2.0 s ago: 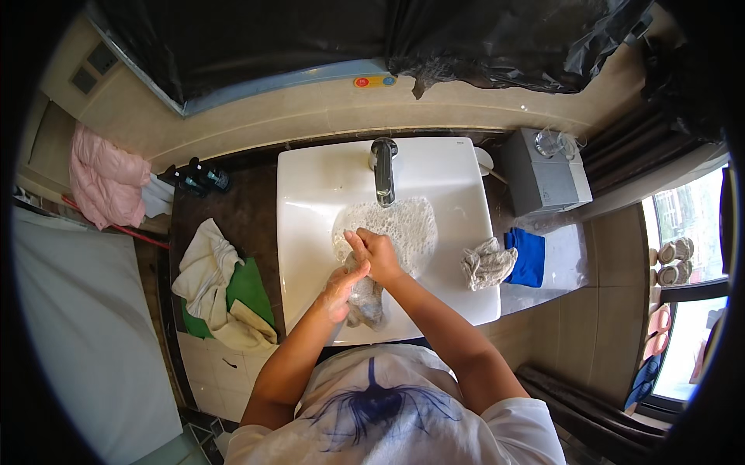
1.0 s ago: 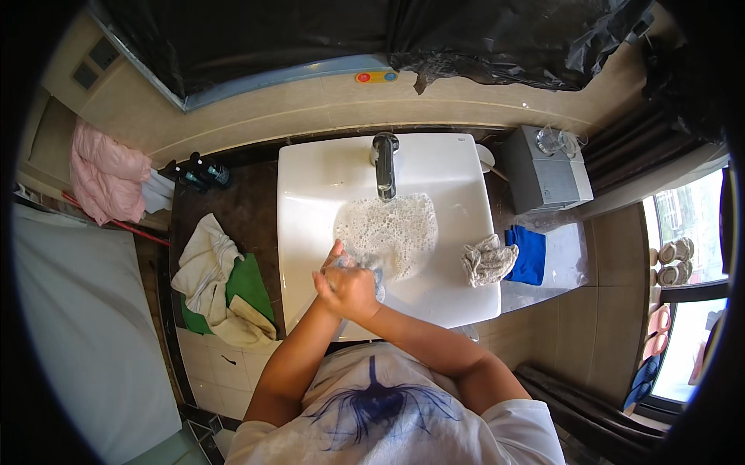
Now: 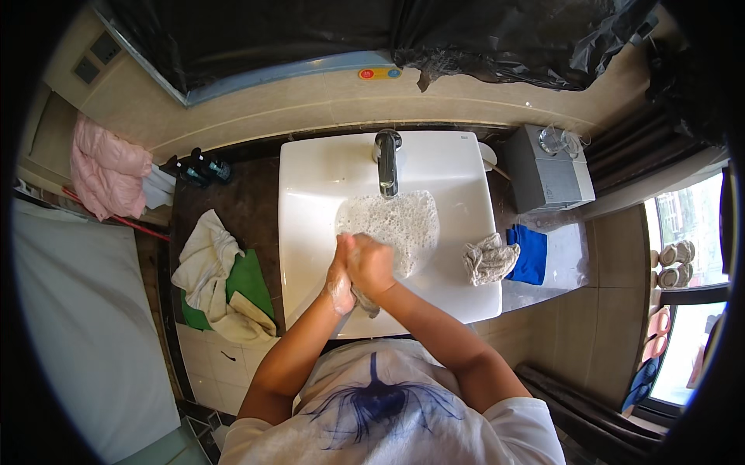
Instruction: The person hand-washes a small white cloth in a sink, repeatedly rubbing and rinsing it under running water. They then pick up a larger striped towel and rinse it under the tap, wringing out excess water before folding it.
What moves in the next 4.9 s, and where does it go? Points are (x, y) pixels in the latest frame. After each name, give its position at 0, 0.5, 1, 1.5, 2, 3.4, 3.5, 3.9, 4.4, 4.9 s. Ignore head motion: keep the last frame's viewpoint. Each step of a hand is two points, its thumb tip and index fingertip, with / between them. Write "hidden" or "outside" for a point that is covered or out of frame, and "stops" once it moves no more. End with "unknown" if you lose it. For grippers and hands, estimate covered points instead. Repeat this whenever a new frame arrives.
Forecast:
small wet grey-white cloth: (364, 298) (340, 257) (357, 275) (354, 268) (368, 268) (341, 271) (367, 262) (369, 267) (366, 263) (355, 270)
left hand: (341, 236)/(368, 236) (299, 246)/(316, 229) (340, 241)/(361, 240) (333, 243)/(348, 239) (317, 248)/(338, 251) (319, 242)/(333, 246) (327, 234)/(340, 248) (333, 248)/(354, 243) (328, 257)/(351, 249) (335, 248)/(332, 258)
right hand: (342, 237)/(354, 242) (364, 252)/(361, 242) (344, 241)/(351, 241) (356, 230)/(366, 233) (327, 255)/(333, 259) (336, 254)/(340, 258) (317, 274)/(326, 277) (318, 278)/(330, 285) (318, 280)/(333, 286) (355, 259)/(361, 266)

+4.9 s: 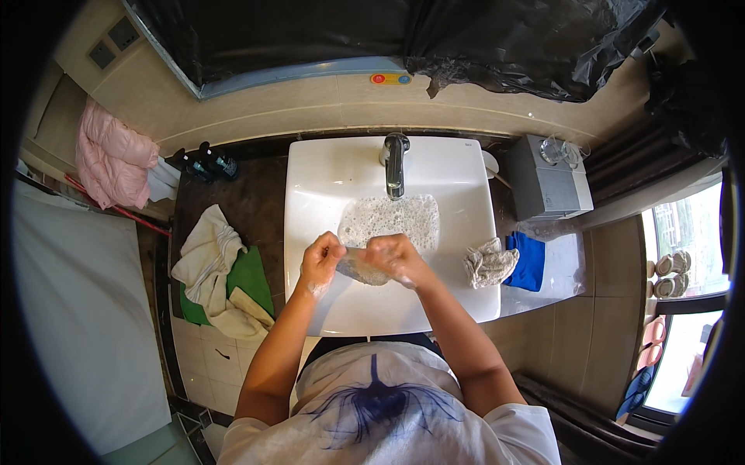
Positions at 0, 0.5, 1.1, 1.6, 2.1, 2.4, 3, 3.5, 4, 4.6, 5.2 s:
small wet grey-white cloth: (362, 266) (371, 255) (379, 254) (357, 261) (356, 288) (369, 265) (370, 259) (368, 281) (362, 264) (395, 244) (370, 263)
left hand: (344, 244)/(339, 254) (338, 241)/(356, 237) (344, 247)/(363, 241) (333, 243)/(333, 247) (347, 240)/(362, 245) (338, 250)/(357, 248) (348, 239)/(359, 244) (345, 242)/(373, 232) (340, 220)/(367, 230) (369, 266)/(367, 255) (349, 264)/(349, 260)
right hand: (363, 255)/(368, 262) (328, 255)/(338, 266) (334, 256)/(349, 263) (363, 253)/(365, 253) (343, 240)/(352, 253) (319, 273)/(334, 279) (370, 230)/(385, 239) (349, 231)/(360, 243) (352, 234)/(365, 235) (409, 208)/(401, 211) (388, 231)/(383, 230)

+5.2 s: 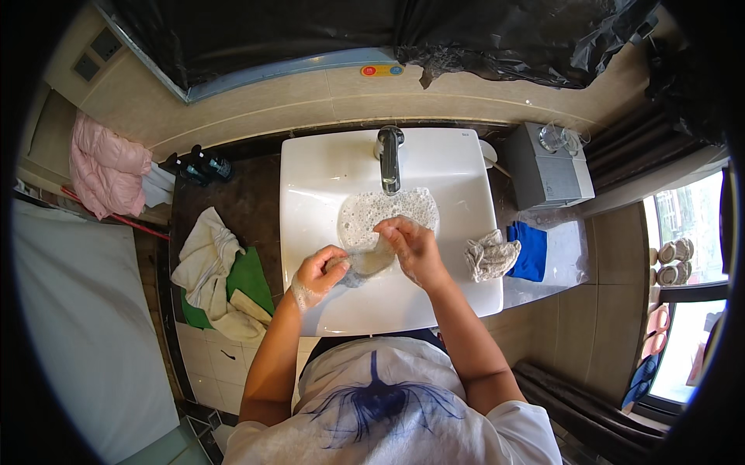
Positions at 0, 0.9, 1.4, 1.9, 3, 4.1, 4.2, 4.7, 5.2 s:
small wet grey-white cloth: (368, 262) (376, 270) (358, 254) (375, 259) (358, 280) (340, 260) (342, 257) (348, 264) (369, 266)
left hand: (347, 264)/(347, 260) (335, 244)/(353, 244) (347, 256)/(338, 250) (327, 235)/(347, 241) (344, 239)/(359, 243) (328, 238)/(334, 226) (344, 250)/(336, 230) (324, 238)/(335, 239) (335, 241)/(345, 248)
right hand: (385, 228)/(380, 227) (315, 275)/(334, 279) (364, 255)/(369, 256) (317, 264)/(330, 262) (342, 235)/(354, 245) (336, 244)/(337, 226) (340, 238)/(340, 232) (340, 244)/(350, 246) (320, 274)/(326, 272)

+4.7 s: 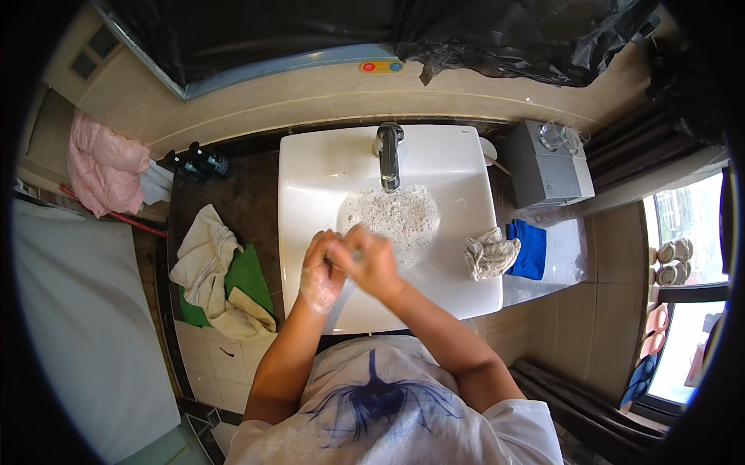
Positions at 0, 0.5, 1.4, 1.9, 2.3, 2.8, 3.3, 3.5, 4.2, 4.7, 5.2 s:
small wet grey-white cloth: (347, 263) (368, 264) (374, 254) (349, 269) (359, 248) (348, 274) (348, 283) (362, 255) (349, 247) (368, 257) (368, 247)
left hand: (323, 236)/(333, 237) (334, 239)/(344, 246) (336, 239)/(345, 246) (336, 248)/(333, 244) (326, 253)/(332, 250) (331, 237)/(352, 233) (324, 239)/(349, 233) (311, 252)/(338, 238) (355, 256)/(347, 246) (323, 232)/(337, 239) (338, 232)/(354, 230)
right hand: (339, 242)/(348, 244) (319, 272)/(325, 271) (327, 256)/(341, 264) (341, 259)/(350, 253) (369, 214)/(367, 218) (332, 235)/(342, 242) (326, 241)/(337, 248) (310, 267)/(323, 270) (356, 224)/(356, 221) (314, 261)/(327, 264) (333, 249)/(340, 252)

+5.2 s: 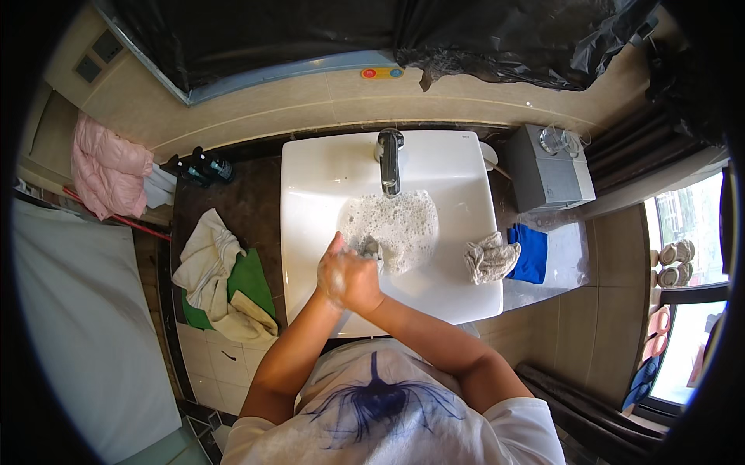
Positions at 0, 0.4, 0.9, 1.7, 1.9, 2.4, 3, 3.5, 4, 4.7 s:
small wet grey-white cloth: (369, 251) (366, 253) (371, 255) (366, 243) (367, 261) (367, 265) (356, 276) (350, 260) (381, 266) (360, 256)
left hand: (339, 237)/(355, 234) (332, 241)/(348, 240) (333, 247)/(355, 242) (326, 245)/(340, 246) (320, 234)/(346, 242) (328, 249)/(353, 235) (342, 242)/(365, 240) (322, 239)/(333, 244) (319, 249)/(345, 237) (339, 249)/(352, 255)
right hand: (334, 253)/(342, 256) (323, 266)/(333, 271) (331, 259)/(344, 267) (381, 213)/(381, 214) (323, 266)/(332, 262) (320, 271)/(334, 271) (342, 246)/(354, 251) (340, 244)/(353, 243) (324, 246)/(336, 256) (349, 225)/(360, 237)

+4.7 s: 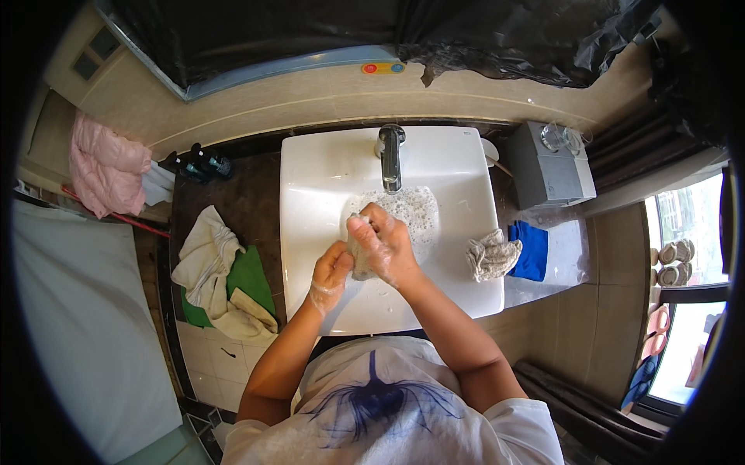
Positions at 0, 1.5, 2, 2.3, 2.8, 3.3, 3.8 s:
small wet grey-white cloth: (361, 253) (357, 273) (354, 268) (361, 253) (377, 252) (374, 253) (369, 246)
left hand: (340, 246)/(353, 252) (338, 227)/(362, 229) (339, 229)/(358, 236) (340, 245)/(336, 247) (318, 231)/(342, 232) (323, 241)/(352, 229) (354, 230)/(353, 232)
right hand: (350, 222)/(360, 234) (338, 232)/(351, 247) (343, 232)/(361, 242) (353, 251)/(357, 250) (329, 245)/(340, 247) (328, 235)/(339, 238) (373, 242)/(386, 249)

